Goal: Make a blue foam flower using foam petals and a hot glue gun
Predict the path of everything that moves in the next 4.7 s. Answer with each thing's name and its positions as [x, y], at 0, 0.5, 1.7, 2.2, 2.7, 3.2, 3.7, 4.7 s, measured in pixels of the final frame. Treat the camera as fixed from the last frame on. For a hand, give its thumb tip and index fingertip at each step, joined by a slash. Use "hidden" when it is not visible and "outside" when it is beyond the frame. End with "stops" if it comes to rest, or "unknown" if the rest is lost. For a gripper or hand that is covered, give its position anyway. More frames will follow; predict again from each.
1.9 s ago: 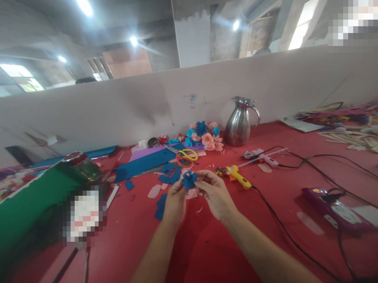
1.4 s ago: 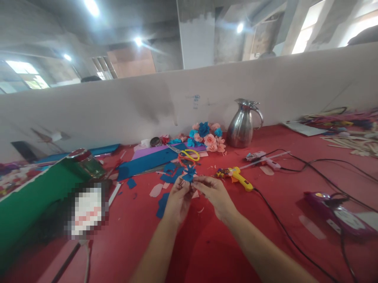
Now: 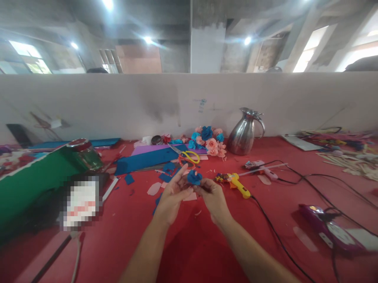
blue foam flower: [194, 178] [194, 179] [192, 178] [193, 180] [193, 181] [189, 178] [200, 186] [199, 185]
left hand: [194, 188]/[188, 166] [189, 182]/[186, 167] [192, 186]/[192, 186] [190, 186]/[193, 186] [188, 185]/[192, 186] [191, 185]/[193, 181] [196, 188]/[202, 189] [196, 189]/[201, 186]
right hand: [194, 187]/[194, 186] [193, 187]/[195, 187] [201, 186]/[194, 181] [200, 183]/[197, 182] [199, 184]/[197, 183] [207, 183]/[200, 183] [208, 174]/[201, 182] [208, 174]/[206, 182]

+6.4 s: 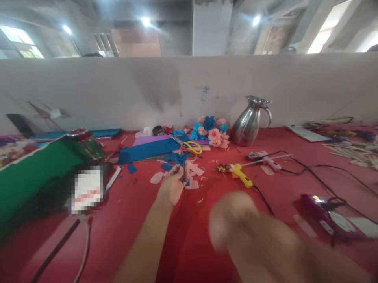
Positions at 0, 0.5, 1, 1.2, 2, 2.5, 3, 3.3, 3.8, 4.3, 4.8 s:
blue foam flower: [181, 159] [164, 155] [150, 155] [142, 157] [168, 163] [175, 168] [168, 166] [165, 166] [169, 166] [168, 169] [171, 170]
blue foam petal: hidden [183, 182] [183, 182] [183, 182] [187, 169] [188, 170] [188, 170] [184, 169] [192, 171] [189, 174] [191, 179]
left hand: [185, 167]/[181, 168] [171, 162]/[167, 164] [157, 161]/[155, 163] [150, 163]/[148, 165] [181, 168]/[177, 170] [187, 177]/[183, 177] [189, 172]/[183, 171] [185, 170]/[176, 172] [190, 169]/[188, 176] [189, 173]/[186, 176] [188, 176]/[186, 179]

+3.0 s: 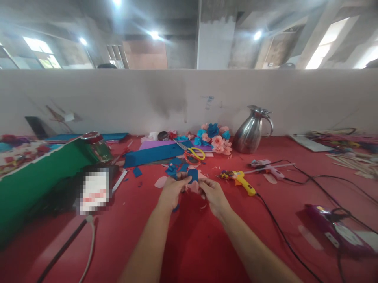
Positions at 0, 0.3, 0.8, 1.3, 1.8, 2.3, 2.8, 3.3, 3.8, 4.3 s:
blue foam petal: [193, 175] [189, 173] [197, 176] [194, 179] [196, 184] [195, 183] [194, 180] [194, 181] [192, 179] [202, 182]
left hand: [194, 176]/[188, 176] [190, 174]/[182, 176] [195, 174]/[193, 181] [194, 178]/[191, 180] [193, 181]/[191, 184] [195, 178]/[192, 181] [194, 179]/[192, 183] [193, 179]/[192, 184] [193, 181]/[191, 183] [184, 181]/[183, 183]
right hand: [197, 182]/[196, 184] [198, 180]/[196, 178] [204, 180]/[197, 176] [199, 182]/[194, 176] [199, 184]/[196, 181] [198, 181]/[192, 179] [199, 184]/[193, 179] [199, 184]/[191, 180] [199, 184]/[192, 180] [206, 177]/[204, 181]

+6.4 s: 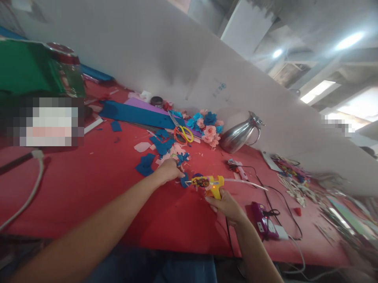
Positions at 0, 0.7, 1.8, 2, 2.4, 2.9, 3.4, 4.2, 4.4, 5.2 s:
blue foam flower: [182, 160] [183, 159] [185, 162] [185, 162] [185, 162] [185, 162] [186, 162] [186, 162] [185, 162] [177, 145]
blue foam petal: [184, 182] [186, 182] [185, 181] [185, 182] [186, 181] [186, 181] [186, 182] [186, 182] [185, 181] [191, 158]
yellow hot glue gun: [213, 185] [218, 184] [210, 188] [211, 188] [212, 187] [213, 186] [213, 188] [216, 187] [218, 176] [222, 175]
left hand: [183, 177]/[182, 174] [184, 177]/[182, 173] [182, 182]/[181, 174] [181, 181]/[182, 175] [182, 180]/[182, 176] [181, 181]/[181, 177] [181, 181]/[181, 177] [182, 181]/[182, 175] [181, 180]/[181, 176] [185, 155]/[180, 155]
right hand: [204, 197]/[206, 197] [218, 191]/[214, 196] [208, 193]/[205, 195] [209, 194]/[206, 196] [210, 193]/[207, 195] [210, 193]/[209, 196] [211, 195]/[212, 199] [213, 193]/[214, 200] [215, 180]/[213, 187] [195, 156]/[191, 155]

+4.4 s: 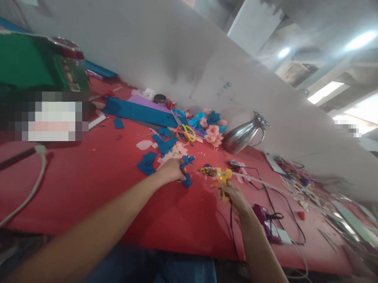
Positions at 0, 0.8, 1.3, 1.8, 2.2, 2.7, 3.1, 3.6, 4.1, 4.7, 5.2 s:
blue foam flower: [187, 161] [179, 144] [189, 141] [194, 145] [193, 149] [195, 150] [195, 149] [196, 149] [196, 151] stops
blue foam petal: [187, 181] [194, 157] [203, 153] [202, 152] [201, 153] [201, 152] [201, 151] hidden hidden hidden hidden
left hand: [183, 180]/[183, 175] [188, 154]/[183, 154] [194, 151]/[186, 155] [198, 157]/[190, 158] [195, 158]/[188, 160] [193, 158]/[186, 162] [194, 156]/[190, 158] [193, 155]/[195, 153] [193, 156]/[195, 155] [192, 155]/[194, 155] [193, 157]/[191, 160]
right hand: [218, 180]/[215, 187] [198, 155]/[194, 154] [210, 151]/[204, 150] [209, 151]/[202, 151] [207, 151]/[202, 153] [205, 152]/[201, 153] [203, 159]/[204, 154] [199, 156]/[202, 152] [196, 156]/[196, 150] [203, 156]/[199, 154] [197, 160]/[198, 153]

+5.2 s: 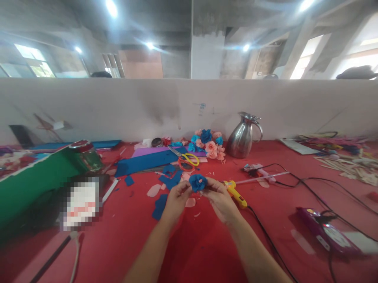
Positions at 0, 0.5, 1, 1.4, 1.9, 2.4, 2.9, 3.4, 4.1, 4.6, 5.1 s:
blue foam flower: [198, 183] [199, 183] [197, 180] [197, 180] [196, 178] [197, 179] [196, 183] [195, 187] [194, 184] [193, 175] [195, 176]
left hand: [196, 187]/[197, 191] [195, 187]/[196, 188] [193, 185]/[194, 188] [196, 186]/[196, 187] [194, 185]/[194, 188] [195, 186]/[196, 186] [196, 189]/[199, 184] [193, 188]/[194, 187] [191, 185]/[193, 181] [192, 184]/[192, 182] [194, 185]/[195, 184]
right hand: [199, 191]/[197, 183] [201, 192]/[199, 184] [210, 180]/[207, 177] [195, 188]/[194, 187] [196, 187]/[195, 183] [196, 187]/[198, 185] [193, 188]/[194, 187] [192, 192]/[193, 193] [202, 184]/[201, 188] [196, 186]/[195, 182] [197, 185]/[195, 182]

